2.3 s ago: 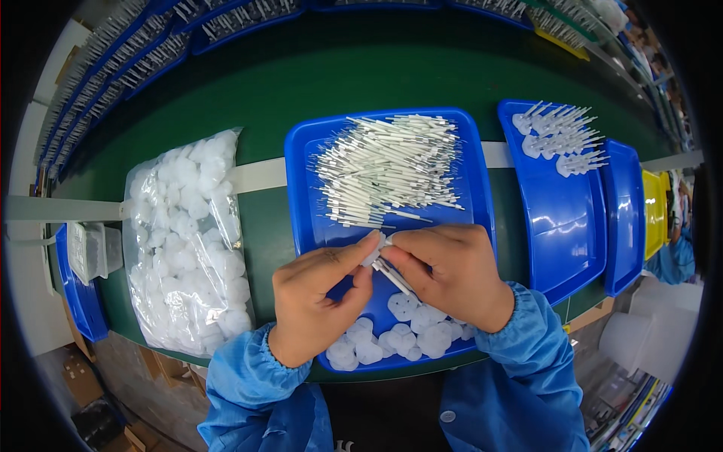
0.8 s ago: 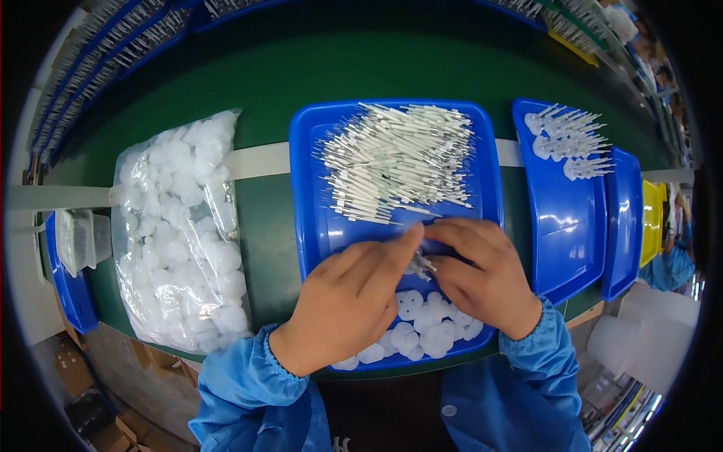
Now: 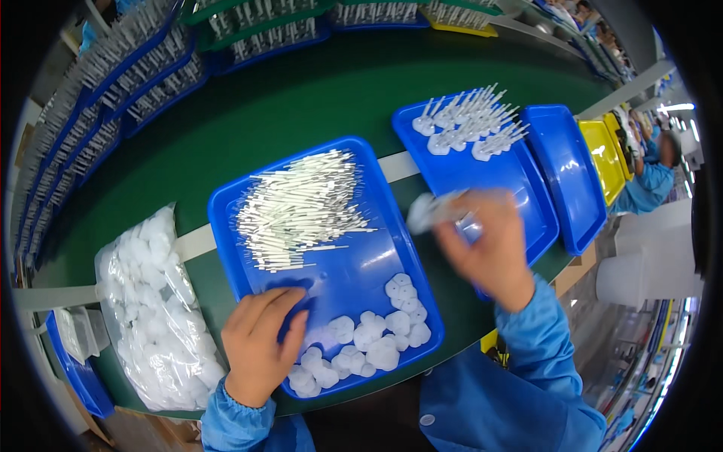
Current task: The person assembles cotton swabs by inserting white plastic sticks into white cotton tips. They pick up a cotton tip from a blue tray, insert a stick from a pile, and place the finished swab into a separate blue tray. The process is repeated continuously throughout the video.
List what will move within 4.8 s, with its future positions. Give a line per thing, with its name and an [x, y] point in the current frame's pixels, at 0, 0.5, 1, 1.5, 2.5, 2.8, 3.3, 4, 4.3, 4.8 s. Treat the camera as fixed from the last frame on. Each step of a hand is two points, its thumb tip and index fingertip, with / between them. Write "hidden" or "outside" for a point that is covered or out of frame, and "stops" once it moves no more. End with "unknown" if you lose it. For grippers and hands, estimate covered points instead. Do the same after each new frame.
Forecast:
white plastic disc base: [423, 212] [469, 164] stops
white plastic disc base: [340, 330] [340, 330] [340, 330] [314, 299] [280, 269] [292, 273] [296, 276] [303, 273] [306, 290] [312, 291]
thin white stick with metal tip: hidden hidden hidden [360, 276] [332, 276] [323, 273] [312, 271] [337, 271] hidden hidden
left hand: [304, 312]/[306, 300] [315, 331]/[318, 314] [337, 346]/[333, 321] [308, 307]/[315, 296] [289, 285]/[278, 248] [298, 289]/[290, 253] [297, 294]/[292, 257] [321, 298]/[299, 254] [319, 301]/[301, 263] [320, 303]/[312, 266]
right hand: [438, 228]/[440, 219] [460, 199]/[466, 181] [341, 268]/[343, 265] [363, 284]/[353, 265] [328, 285]/[322, 265] [322, 287]/[327, 274] [323, 278]/[321, 268] [329, 282]/[326, 267] [331, 297]/[319, 259] [331, 292]/[325, 263]

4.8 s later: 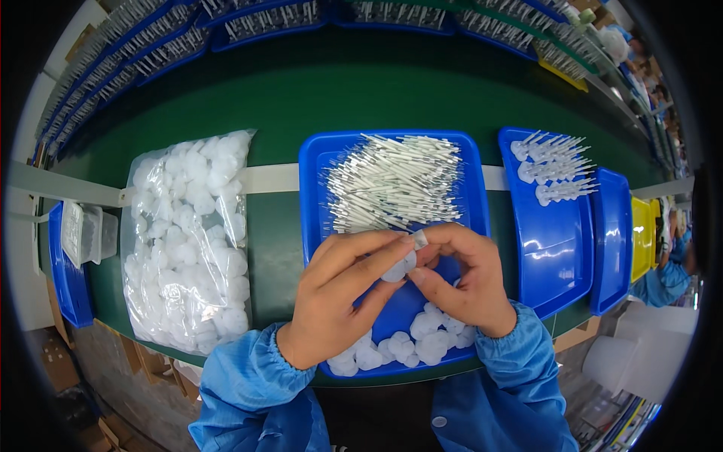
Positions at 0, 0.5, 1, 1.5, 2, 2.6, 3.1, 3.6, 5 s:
white plastic disc base: [400, 266] [406, 289] [312, 274] [367, 230] [358, 227] [373, 249] [377, 245] [385, 264] [363, 241]
thin white stick with metal tip: hidden hidden [314, 317] [381, 275] [376, 261] [391, 274] hidden hidden [373, 281]
thin white stick with metal tip: hidden hidden [385, 251] [404, 248] [392, 246] [389, 246] [411, 257] hidden [385, 277]
left hand: [392, 281]/[413, 241] [385, 313]/[408, 289] [308, 280]/[309, 244] [361, 246]/[370, 208] [355, 245]/[364, 210] [362, 263]/[379, 228] [379, 272]/[378, 228] [384, 284]/[390, 239] [350, 264]/[368, 220]
right hand: [407, 273]/[413, 242] [412, 311]/[415, 286] [419, 265]/[407, 251] [406, 258]/[405, 241] [401, 261]/[400, 244] [386, 256]/[393, 248] [389, 260]/[395, 250] [397, 267]/[403, 240] [401, 270]/[403, 250]

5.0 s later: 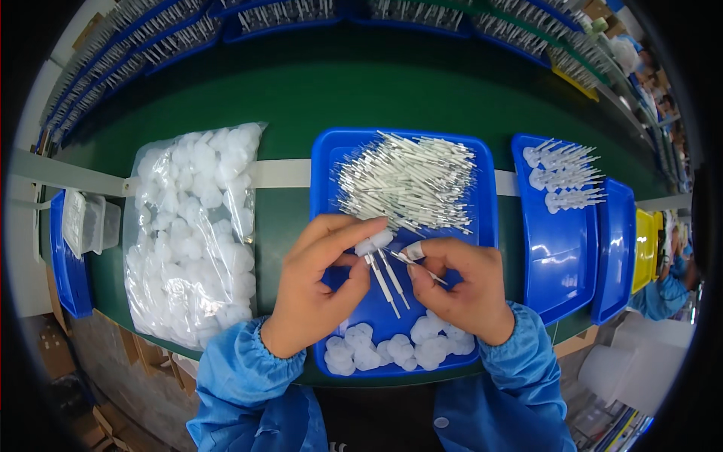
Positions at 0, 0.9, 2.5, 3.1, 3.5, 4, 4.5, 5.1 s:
white plastic disc base: [374, 242] [381, 243] [394, 272] [409, 282] [409, 281] [424, 293] [495, 246] [539, 179]
thin white stick with metal tip: [420, 268] [399, 251] hidden hidden hidden hidden hidden hidden
left hand: [360, 264]/[381, 220] [366, 260]/[385, 229] [397, 289]/[403, 247] [401, 298]/[412, 263] [371, 301]/[405, 250] [403, 299]/[416, 281] [366, 296]/[382, 286] [379, 336]/[397, 304]
right hand: [410, 272]/[413, 252] [403, 268]/[401, 257] [404, 281]/[409, 248] [415, 289]/[419, 263] [433, 292]/[427, 281] [438, 295]/[435, 284] [502, 256]/[507, 249] [512, 247]/[516, 241]

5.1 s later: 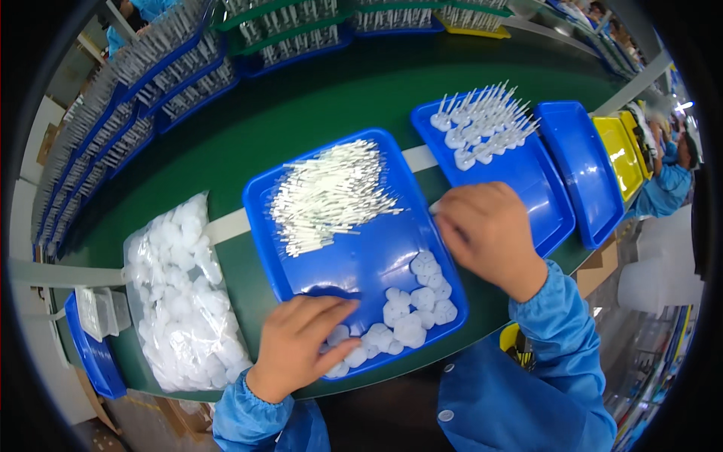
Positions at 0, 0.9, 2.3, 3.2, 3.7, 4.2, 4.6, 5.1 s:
white plastic disc base: hidden [353, 254] [315, 241] [332, 244] [337, 243] [351, 259] [350, 287] [319, 255]
thin white stick with metal tip: hidden [370, 226] [348, 243] [347, 239] [370, 242] [356, 259] [345, 274] [330, 292]
left hand: [351, 334]/[353, 300] [337, 272]/[343, 245] [325, 254]/[314, 223] [333, 262]/[328, 228] [349, 263]/[327, 221] [352, 273]/[343, 237] [361, 296]/[344, 268] [320, 267]/[315, 245]
right hand: [450, 212]/[450, 205] [392, 224]/[384, 212] [358, 254]/[357, 239] [354, 244]/[355, 235] [355, 250]/[358, 236] [362, 258]/[361, 231] [400, 261]/[392, 246] [390, 261]/[378, 233]

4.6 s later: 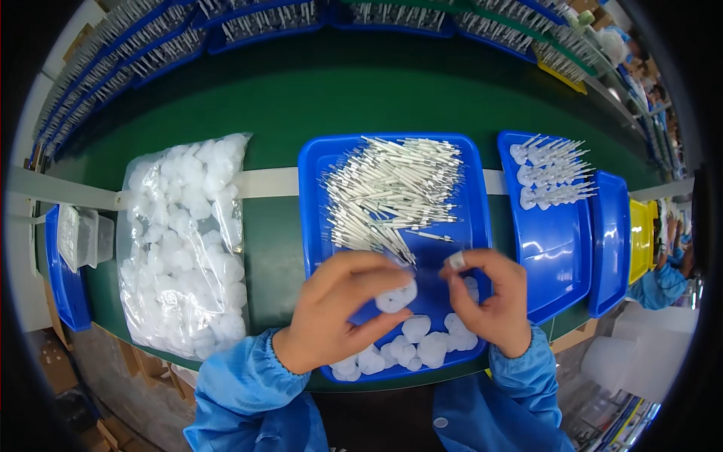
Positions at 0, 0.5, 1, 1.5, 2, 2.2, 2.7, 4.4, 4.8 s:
white plastic disc base: [396, 296] [373, 253] [368, 247] [357, 234] [369, 240] [373, 246] [374, 254] [371, 271] [359, 272]
thin white stick with metal tip: [394, 280] [374, 296] [377, 296] [379, 269] [389, 270] [386, 280] [390, 279] hidden [341, 317]
thin white stick with metal tip: hidden [451, 257] [405, 266] [395, 250] [393, 253] [394, 256] [389, 251] hidden [366, 307]
left hand: [402, 307]/[401, 277] [368, 265]/[372, 241] [361, 263]/[365, 233] [354, 255]/[353, 223] [355, 256]/[367, 224] [359, 260]/[374, 229] [363, 270]/[377, 236] [378, 300]/[391, 264] [355, 271]/[358, 244]
right hand: [444, 279]/[446, 263] [440, 278]/[442, 247] [403, 275]/[403, 252] [404, 271]/[405, 250] [398, 271]/[400, 255] [394, 270]/[399, 257] [388, 263]/[397, 254] [431, 283]/[435, 269] [421, 250]/[424, 245]

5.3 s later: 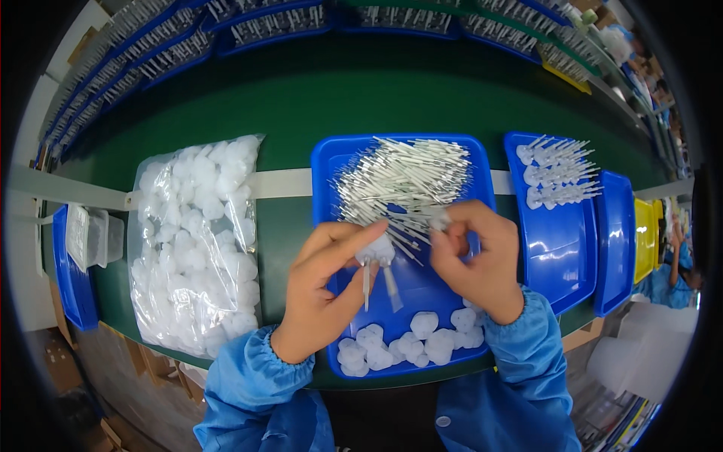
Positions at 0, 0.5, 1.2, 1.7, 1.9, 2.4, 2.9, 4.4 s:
white plastic disc base: [375, 250] [375, 249] [383, 251] [388, 257] [388, 256] [393, 258] [400, 271] [406, 310]
thin white stick with metal tip: [366, 285] [374, 295] [398, 292] [402, 295] [403, 290] [412, 287] hidden hidden
thin white stick with metal tip: [392, 287] [392, 295] [405, 279] [410, 290] hidden hidden hidden hidden
thin white stick with metal tip: hidden [418, 264] [406, 260] [423, 263] [400, 254] [427, 266] hidden hidden
left hand: [363, 270]/[382, 223] [365, 271]/[375, 218] [368, 269]/[387, 236] [372, 274]/[391, 239] [370, 273]/[389, 240] [395, 286]/[395, 234] [389, 292]/[407, 244] [387, 312]/[396, 303]
right hand: [436, 241]/[438, 231] [413, 272]/[419, 255] [406, 274]/[411, 258] [405, 266]/[410, 258] [403, 265]/[411, 257] [406, 270]/[416, 257] [411, 278]/[417, 250] [422, 313]/[422, 308]

